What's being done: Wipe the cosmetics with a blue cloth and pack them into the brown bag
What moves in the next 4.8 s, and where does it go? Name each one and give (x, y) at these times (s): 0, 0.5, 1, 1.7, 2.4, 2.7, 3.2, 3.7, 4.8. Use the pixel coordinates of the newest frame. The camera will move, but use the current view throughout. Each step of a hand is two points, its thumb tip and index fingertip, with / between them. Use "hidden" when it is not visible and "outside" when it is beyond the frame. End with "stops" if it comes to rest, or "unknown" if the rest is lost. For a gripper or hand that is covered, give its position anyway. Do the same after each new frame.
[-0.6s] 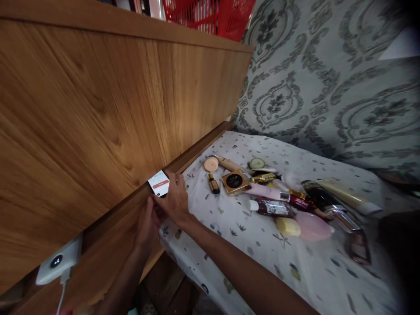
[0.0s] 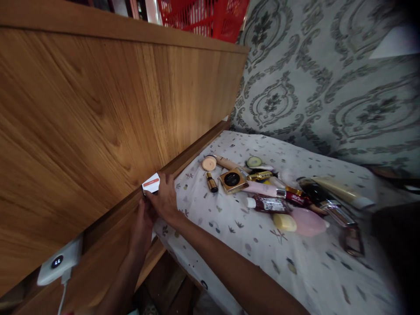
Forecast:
red jar with rose-gold lid: (296, 196) (296, 196) (296, 196) (296, 196) (296, 196) (296, 196) (296, 196) (296, 196) (330, 193)
pink egg-shaped case: (308, 222) (308, 222) (308, 222) (310, 223) (317, 226) (318, 225) (315, 228) stops
maroon bottle with white cap: (268, 204) (268, 204) (268, 204) (268, 204) (268, 204) (261, 200) (249, 171) (239, 149) (236, 148)
pink cosmetic tube: (262, 188) (262, 188) (267, 186) (249, 169) (265, 173) (274, 176) (274, 176) (259, 145) (249, 148)
left hand: (143, 196)/(154, 191) (178, 201)/(179, 197) (250, 199)/(273, 191) (249, 162)/(254, 154) (282, 179)/(283, 172) (303, 248)/(302, 246) (252, 177)/(259, 177) (242, 157)/(243, 154) (338, 180)/(337, 174)
right hand: (146, 190)/(155, 173) (185, 197)/(183, 182) (328, 241)/(341, 220) (326, 225)/(323, 207) (349, 229)/(348, 209) (359, 232)/(355, 211) (353, 230)/(356, 211) (353, 230)/(358, 211) (390, 242)/(383, 219)

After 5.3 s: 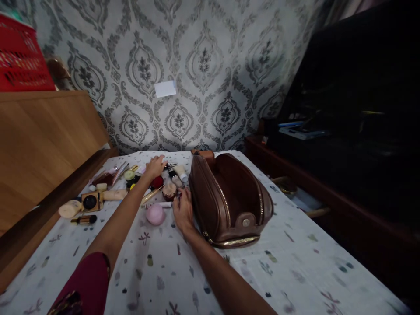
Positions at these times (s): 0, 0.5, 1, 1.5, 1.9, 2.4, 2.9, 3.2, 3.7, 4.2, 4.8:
blue cloth: (133, 196) (133, 196) (133, 196) (138, 183) (162, 220) (137, 210) (165, 239) (165, 237) (165, 233) (163, 234) (163, 237)
round dark red container: (157, 182) (144, 187) (135, 189) (127, 191) (121, 192) stops
left hand: (167, 163)/(166, 158) (147, 190)/(150, 186) (123, 199)/(129, 195) (132, 179)/(136, 178) (156, 229)/(163, 224) (137, 211)/(138, 210) (166, 239)/(166, 235) (167, 238)/(172, 227) (168, 235)/(166, 232) stops
right hand: (177, 198)/(177, 187) (171, 205)/(171, 191) (178, 205)/(174, 188) (175, 204)/(174, 189) (176, 203)/(176, 189) (165, 209)/(160, 197) (175, 201)/(172, 193) (173, 202)/(174, 190) (168, 191)/(171, 185) (169, 192)/(170, 188) (197, 220)/(188, 205)

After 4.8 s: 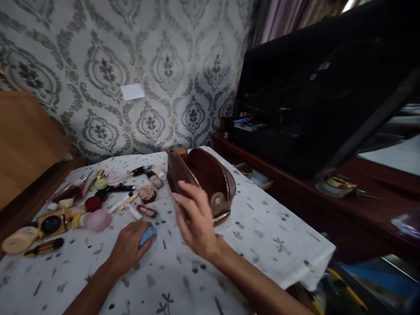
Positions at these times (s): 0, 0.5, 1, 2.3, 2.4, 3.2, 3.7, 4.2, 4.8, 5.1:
blue cloth: (148, 234) (166, 181) hidden (98, 220) (101, 219) (106, 219) (96, 218) (98, 224) (94, 231) (89, 218)
left hand: (150, 234)/(153, 230) (165, 183)/(166, 179) (164, 182)/(162, 182) (92, 217)/(93, 208) (97, 218)/(98, 207) (105, 213)/(102, 208) (86, 220)/(91, 208) (87, 230)/(98, 210) (83, 234)/(98, 218) (81, 225)/(88, 207)
right hand: (178, 207)/(167, 194) (224, 182)/(235, 168) (233, 189)/(227, 178) (145, 206)/(143, 193) (144, 203)/(145, 190) (147, 204)/(147, 189) stops

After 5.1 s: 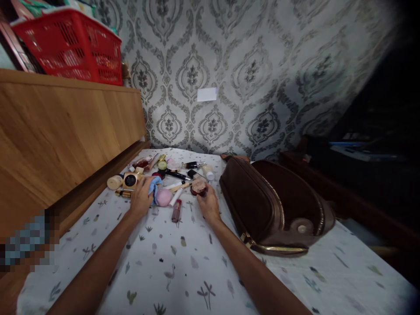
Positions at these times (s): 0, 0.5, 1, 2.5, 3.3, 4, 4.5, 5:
blue cloth: (155, 186) (184, 199) (200, 200) (190, 199) stops
red jar with rose-gold lid: (198, 187) (198, 185) (208, 202) (203, 199) (200, 207) (203, 201) stops
left hand: (150, 189)/(156, 178) (185, 207)/(189, 191) (206, 206)/(205, 188) (200, 198)/(198, 193) (196, 200)/(198, 194) (203, 208)/(198, 194) (201, 204)/(198, 201) (200, 203)/(199, 189)
right hand: (199, 194)/(203, 182) (194, 189)/(200, 183) (198, 204)/(200, 193) (208, 204)/(204, 192) (201, 207)/(199, 199) (209, 197)/(201, 206) (211, 195)/(198, 204) (208, 203)/(203, 198)

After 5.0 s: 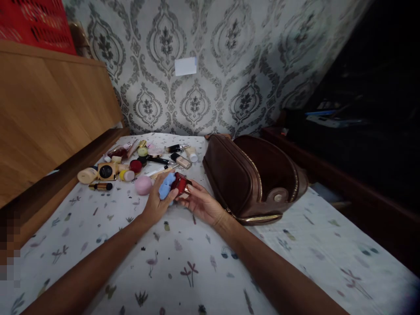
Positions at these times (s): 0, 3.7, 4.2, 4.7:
blue cloth: (167, 185) hidden (166, 185) (198, 162)
red jar with rose-gold lid: (181, 185) (189, 188) (188, 191) (267, 182)
right hand: (187, 186)/(183, 181) (176, 196)/(185, 180) (172, 203)/(182, 180) (228, 197)/(235, 162)

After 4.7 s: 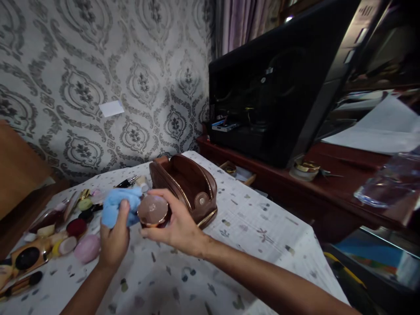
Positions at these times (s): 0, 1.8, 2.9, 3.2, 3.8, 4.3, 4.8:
blue cloth: (121, 207) (170, 216) (171, 216) (171, 215) (174, 214) (146, 236) (107, 236)
red jar with rose-gold lid: (154, 212) (169, 176) (169, 175) (169, 175) (174, 176) (174, 176) hidden
left hand: (128, 197)/(134, 201) (169, 210)/(176, 202) (169, 210)/(176, 203) (170, 210)/(177, 202) (175, 210)/(178, 200) (146, 234)/(152, 223) (111, 232)/(111, 226)
right hand: (136, 235)/(146, 196) (164, 182)/(168, 174) unknown

